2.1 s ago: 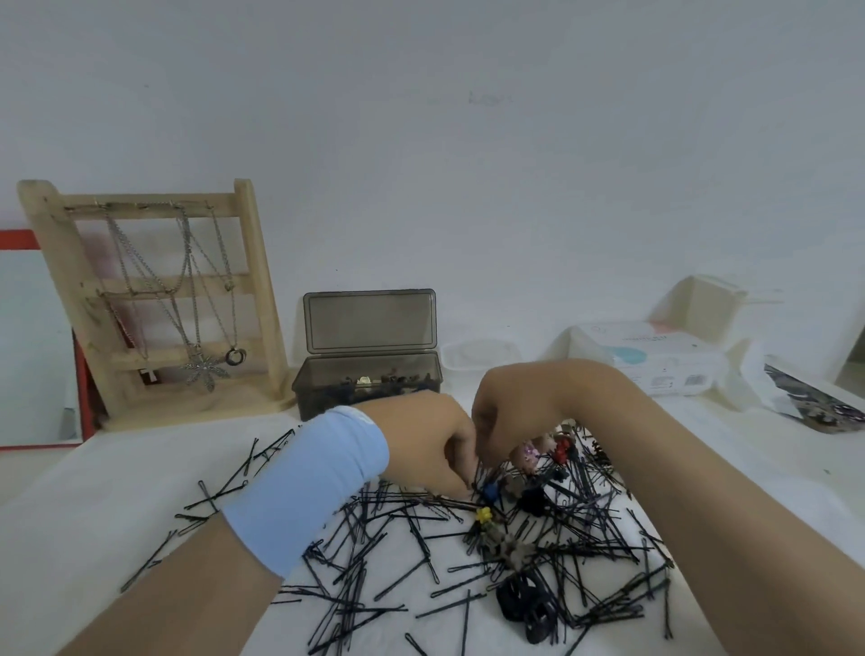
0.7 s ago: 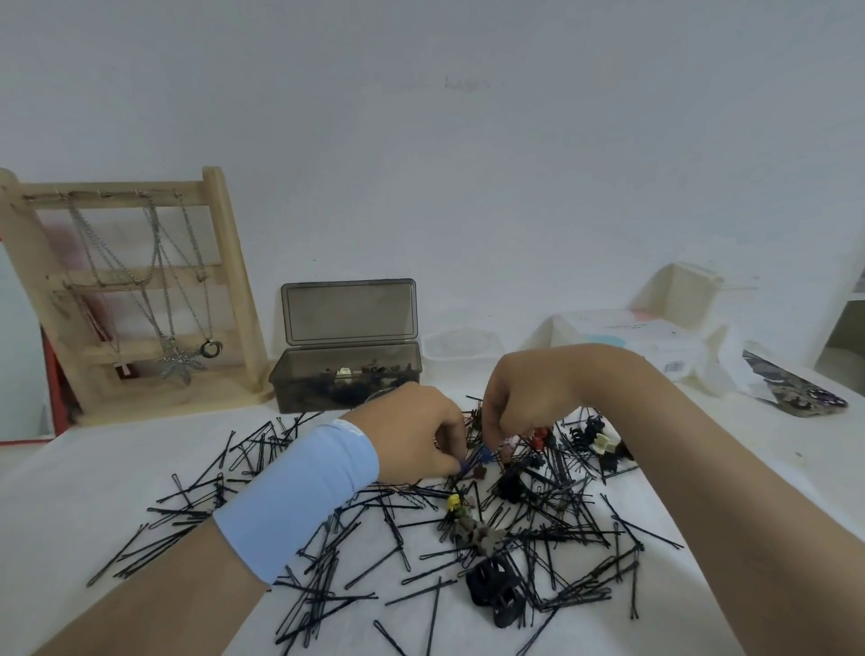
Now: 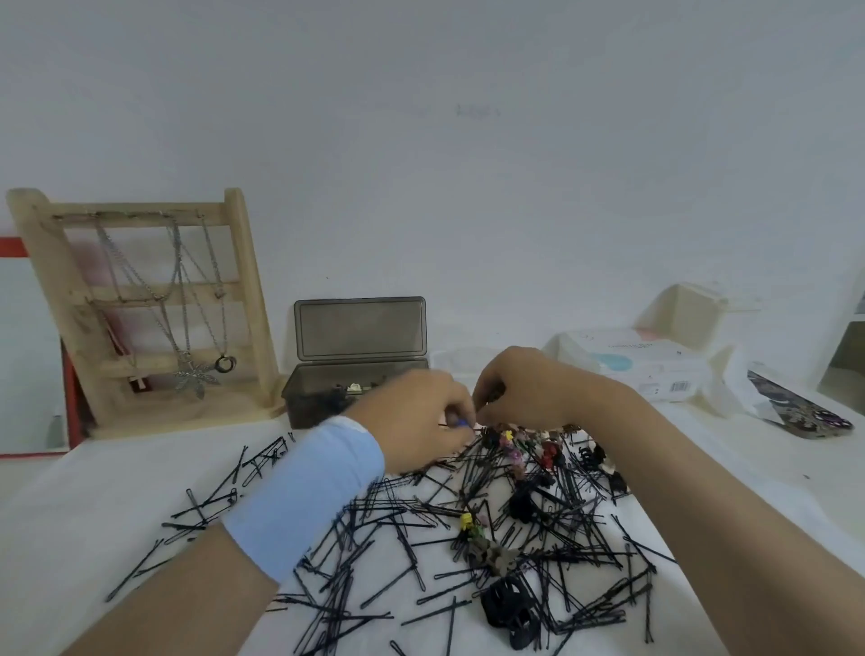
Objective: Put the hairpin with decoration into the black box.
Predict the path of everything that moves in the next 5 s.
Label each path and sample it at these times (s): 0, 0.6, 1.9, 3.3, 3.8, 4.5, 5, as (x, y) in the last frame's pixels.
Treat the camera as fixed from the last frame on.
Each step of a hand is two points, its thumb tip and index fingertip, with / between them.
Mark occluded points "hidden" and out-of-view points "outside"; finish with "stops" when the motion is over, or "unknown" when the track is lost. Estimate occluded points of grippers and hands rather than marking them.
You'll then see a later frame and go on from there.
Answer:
black flower hair clip: (522, 506) (522, 506) (522, 506) (493, 422) (522, 432) hidden hidden
left hand: (471, 428)/(475, 429) (437, 426)/(448, 424) (394, 443)/(395, 399) (479, 519)/(480, 512) (471, 493)/(476, 489) (395, 408)/(408, 396) (375, 385)/(390, 379)
right hand: (473, 415)/(469, 418) (492, 447)/(472, 445) (412, 358)/(386, 349) (486, 407)/(473, 426) (531, 454)/(501, 463) (426, 406)/(422, 404) (400, 368)/(384, 324)

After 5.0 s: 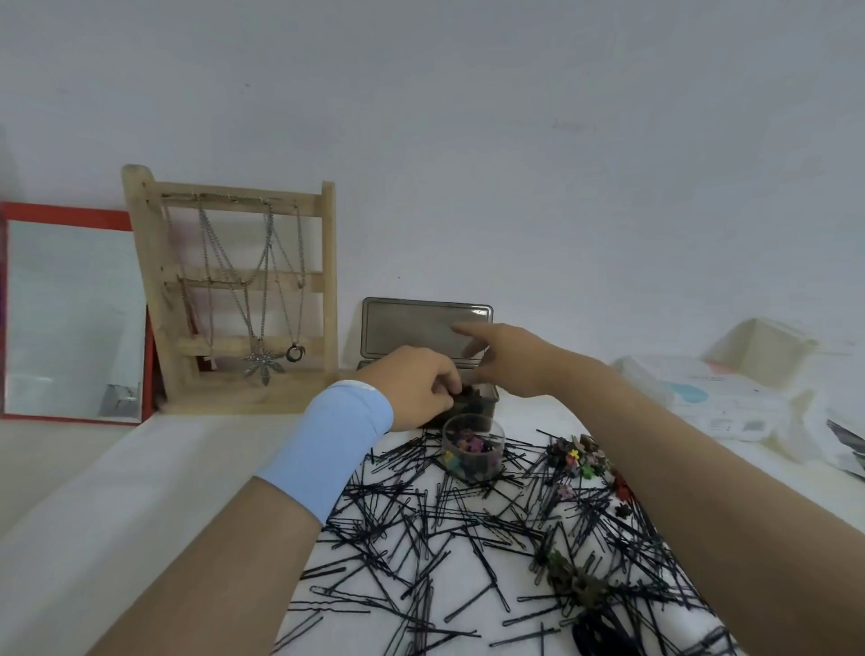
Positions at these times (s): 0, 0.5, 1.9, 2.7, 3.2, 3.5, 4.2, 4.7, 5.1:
left hand: (449, 391)/(462, 386) (554, 450)/(568, 454) (476, 405)/(485, 402) (561, 449)/(564, 444) (536, 411)/(544, 406) (478, 358)/(486, 362) (559, 455)/(577, 453) (512, 402)/(517, 403) (487, 384)/(492, 385)
right hand: (469, 376)/(454, 329) (576, 454)/(561, 452) (541, 412)/(532, 408) (576, 444)/(561, 441) (547, 418)/(541, 422) (488, 373)/(488, 369) (575, 444)/(561, 440) (512, 377)/(504, 363) (532, 389)/(519, 390)

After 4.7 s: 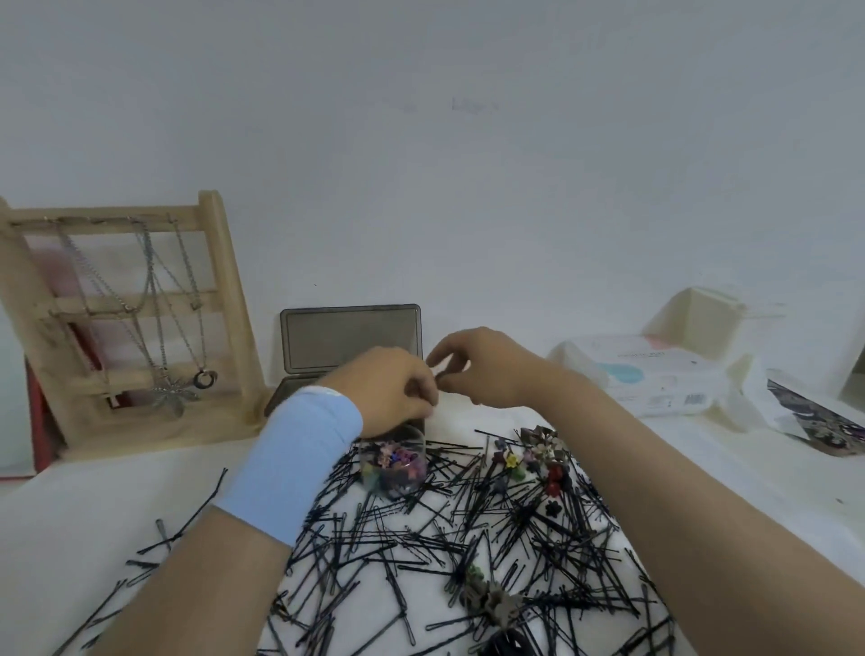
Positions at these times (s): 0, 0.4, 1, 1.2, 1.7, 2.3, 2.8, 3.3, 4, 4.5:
small round clear container: (393, 461) (393, 461) (393, 461) (393, 461) (393, 461) (436, 457) hidden hidden (436, 459) (436, 459)
left hand: (432, 406)/(438, 407) (407, 390)/(415, 390) (507, 482)/(518, 478) (500, 481)/(509, 477) (397, 428)/(398, 427) (431, 471)/(440, 415) (525, 467)/(539, 457) (515, 456)/(522, 451) (444, 410)/(446, 408) (498, 564)/(506, 555)
right hand: (435, 379)/(429, 365) (458, 389)/(445, 391) (497, 442)/(492, 439) (495, 460)/(492, 456) (406, 418)/(407, 411) (510, 461)/(498, 456) (538, 434)/(518, 428) (526, 463)/(514, 455) (502, 439)/(497, 431) (529, 465)/(529, 443)

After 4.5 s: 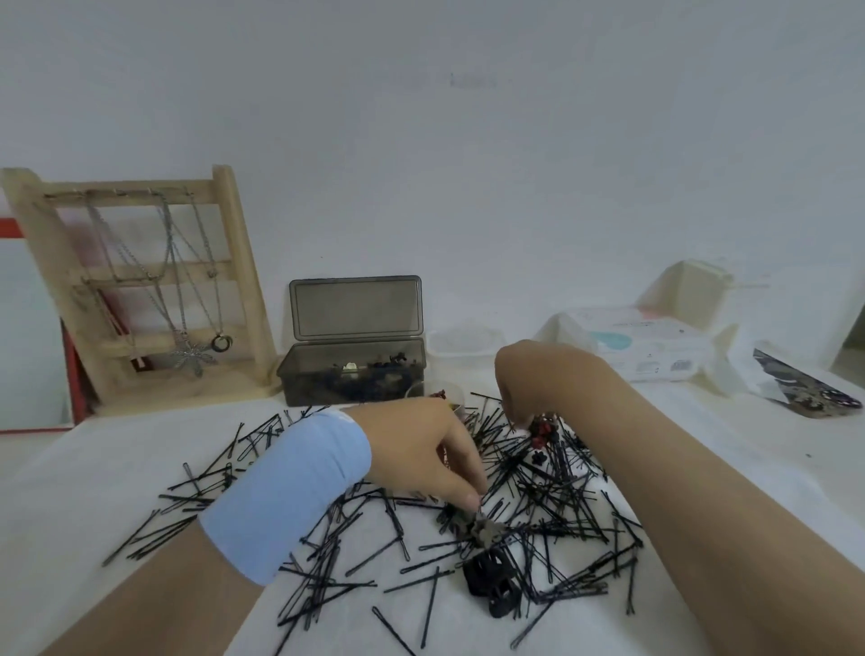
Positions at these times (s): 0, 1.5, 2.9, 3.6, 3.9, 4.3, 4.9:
small green hair clip: (463, 510) (463, 510) (460, 477) (433, 391) hidden hidden hidden
taupe flower hair clip: (485, 533) (485, 533) (485, 533) (485, 533) (485, 533) (485, 529) (350, 358)
olive brown flower clip: (465, 519) (365, 353) hidden hidden hidden hidden hidden
left hand: (483, 497)/(491, 492) (368, 360)/(378, 351) (456, 481)/(473, 478) (431, 393)/(435, 388) (452, 416)/(445, 414) (485, 530)/(503, 522) (351, 353)/(355, 357)
right hand: (519, 422)/(519, 403) (508, 395)/(481, 397) (522, 407)/(504, 411) (440, 386)/(435, 375) (470, 403)/(468, 399) (522, 460)/(500, 446) (427, 414)/(422, 410)

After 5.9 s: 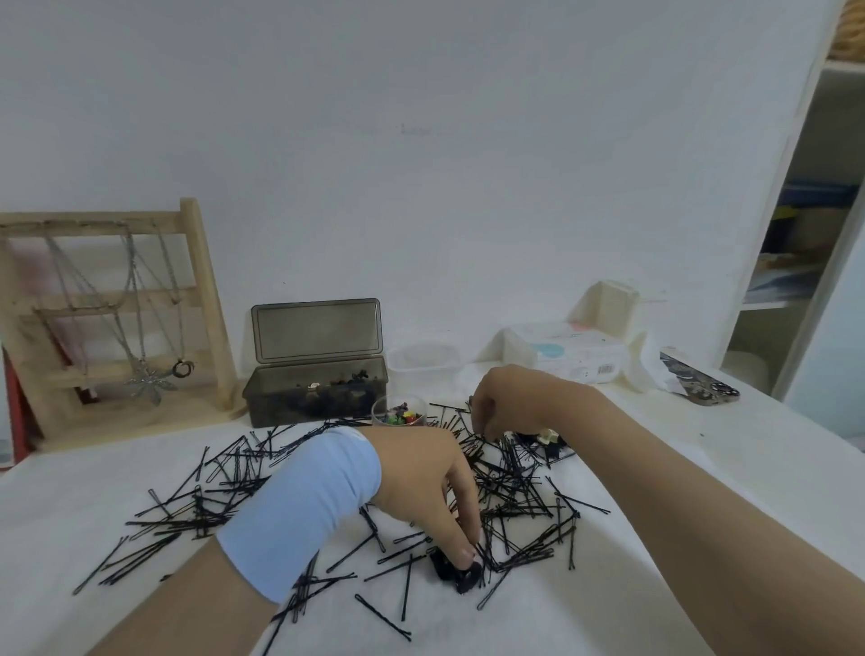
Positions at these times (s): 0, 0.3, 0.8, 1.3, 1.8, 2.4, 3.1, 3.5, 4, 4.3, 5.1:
large black claw clip: (457, 565) (448, 546) (450, 409) (467, 386) (450, 360) (417, 376) (358, 376) (327, 376) stops
brown openwork hair clip: hidden hidden (517, 404) (497, 391) (468, 366) (437, 359) hidden hidden hidden hidden hidden
brown decorated hair clip: hidden hidden hidden hidden hidden hidden (475, 401) (475, 401) (459, 386) (404, 351) hidden
left hand: (481, 561)/(482, 539) (467, 541)/(454, 526) (454, 398)/(472, 392) (479, 384)/(495, 377) (469, 362)/(475, 362) (436, 343)/(430, 372) (409, 362)/(418, 348) (446, 375)/(452, 365) (446, 388)/(451, 360) (408, 362)/(411, 350) (465, 378)/(461, 352)
right hand: (488, 433)/(474, 432) (479, 424)/(472, 424) (490, 397)/(479, 396) (512, 386)/(490, 387) (468, 392)/(462, 392) (478, 409)/(472, 413) (491, 421)/(487, 406) (450, 367)/(452, 364) (455, 381)/(460, 384) (464, 373)/(454, 367) (456, 379)/(450, 358)

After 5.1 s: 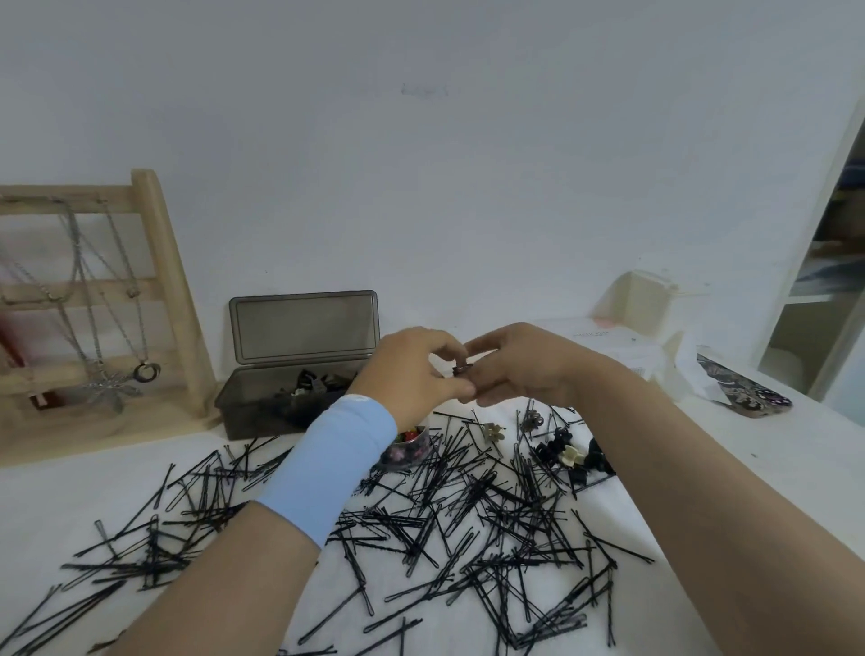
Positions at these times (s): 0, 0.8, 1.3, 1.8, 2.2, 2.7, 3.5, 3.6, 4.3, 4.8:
beige flower hair clip: (492, 433) (492, 433) (458, 433) (405, 347) (310, 363) hidden hidden hidden hidden hidden
bronze decorated hair clip: (531, 421) (489, 419) (515, 404) (482, 373) (340, 357) hidden hidden hidden hidden hidden
cream flower hair clip: (572, 456) (572, 456) (572, 456) (572, 456) (572, 456) (572, 456) (572, 456) (572, 456) (561, 455) (490, 412)
black rounded hair clip: (602, 453) (602, 453) (602, 453) (602, 453) (602, 453) (602, 453) (579, 400) (582, 400) (587, 385) (565, 415)
black decorated hair clip: (550, 449) (550, 449) (550, 449) (550, 449) (550, 449) (550, 449) (524, 422) (522, 422) (528, 423) (481, 388)
left hand: (475, 389)/(471, 357) (358, 358)/(364, 356) (472, 426)/(484, 412) (428, 372)/(429, 354) (317, 377)/(320, 348) (434, 359)/(446, 348) (543, 433)/(537, 420) (536, 435)/(547, 430) (556, 452)/(558, 447) (509, 395)/(506, 412)
right hand: (463, 388)/(457, 362) (486, 435)/(478, 425) (518, 419)/(511, 405) (483, 373)/(482, 378) (342, 361)/(350, 358) (506, 381)/(496, 379) (575, 425)/(557, 422) (585, 423)/(561, 426) (582, 411)/(558, 405) (557, 458)/(558, 445)

